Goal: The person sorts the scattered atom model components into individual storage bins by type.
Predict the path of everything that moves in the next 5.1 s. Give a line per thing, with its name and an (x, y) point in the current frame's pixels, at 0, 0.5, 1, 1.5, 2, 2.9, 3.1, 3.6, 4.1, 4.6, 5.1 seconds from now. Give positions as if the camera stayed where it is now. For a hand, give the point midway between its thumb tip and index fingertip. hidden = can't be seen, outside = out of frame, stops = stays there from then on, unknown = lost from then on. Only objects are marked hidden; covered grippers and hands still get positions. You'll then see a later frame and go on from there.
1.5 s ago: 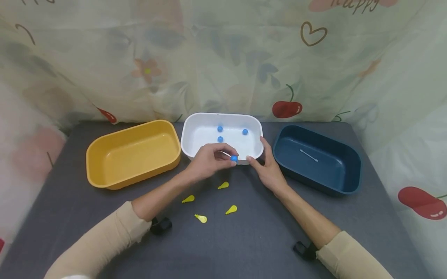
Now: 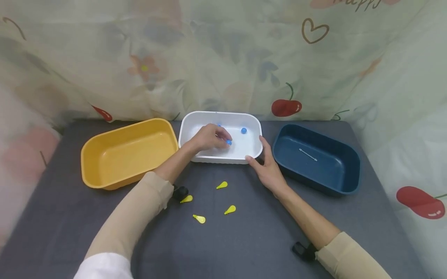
small blue atom ball: (229, 143) (231, 145) (230, 147) (212, 149) (190, 153) stops
yellow teardrop model piece: (222, 185) (222, 185) (222, 185) (222, 185) (222, 185) (222, 185) (222, 185) (221, 186) (216, 186) (208, 181) (193, 172)
left hand: (230, 143) (231, 146) (231, 144) (224, 134) (208, 137) (149, 147) (134, 150) (112, 156) (104, 163) stops

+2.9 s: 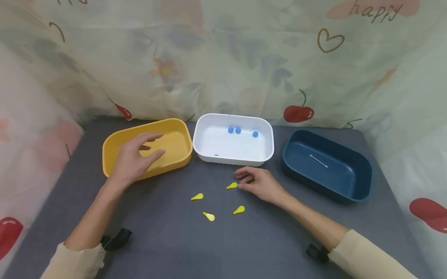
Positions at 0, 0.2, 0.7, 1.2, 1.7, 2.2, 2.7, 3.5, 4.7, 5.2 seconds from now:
yellow teardrop model piece: (233, 186) (233, 186) (231, 186) (226, 186) (219, 180) (206, 171) (187, 155) (160, 139) (144, 144) (146, 148)
left hand: (166, 144) (152, 146) (131, 151) (123, 157) stops
right hand: (236, 179) (233, 182) (233, 185) (229, 185) (219, 180) (205, 173) (189, 156) (163, 141) (149, 145) (151, 147)

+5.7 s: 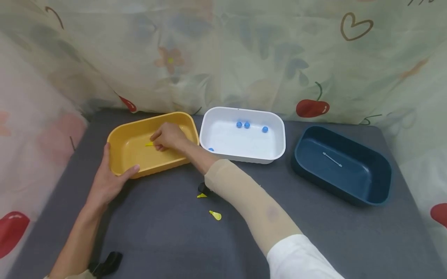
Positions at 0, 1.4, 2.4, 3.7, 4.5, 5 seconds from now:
yellow teardrop model piece: (248, 211) (248, 211) (248, 211) (247, 210) (235, 197) (217, 183)
right hand: (156, 142) (179, 148) (226, 184) (245, 207) (233, 196) (216, 181)

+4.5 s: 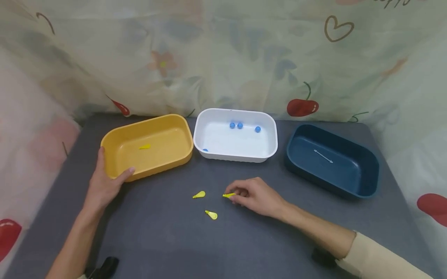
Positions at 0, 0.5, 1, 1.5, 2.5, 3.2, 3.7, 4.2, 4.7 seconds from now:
yellow teardrop model piece: (229, 195) (211, 181) (190, 162) (171, 138) (155, 133) (157, 140) stops
right hand: (228, 195) (211, 180) (190, 162) (173, 140) (158, 134) (162, 139) (162, 139) (154, 136) (162, 144)

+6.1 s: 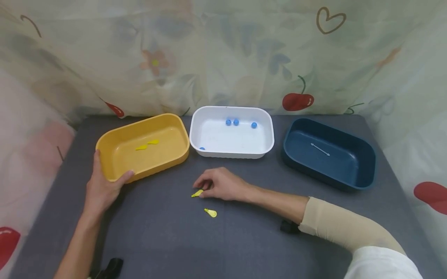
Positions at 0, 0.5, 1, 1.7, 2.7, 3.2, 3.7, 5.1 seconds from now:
yellow teardrop model piece: (198, 193) (197, 196) (197, 197) (190, 190) (168, 171) (155, 154) (147, 148) (142, 152)
right hand: (199, 190) (198, 194) (199, 196) (191, 190) (168, 173) (158, 157) (150, 147) (147, 151)

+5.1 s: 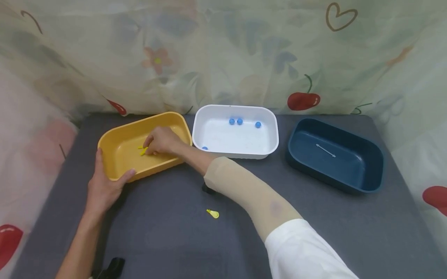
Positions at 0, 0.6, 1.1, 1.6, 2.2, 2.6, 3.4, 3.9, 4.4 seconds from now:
right hand: (149, 150) (149, 150) (148, 144) (156, 155) (183, 173) (194, 186) (215, 205) (213, 211) (210, 216)

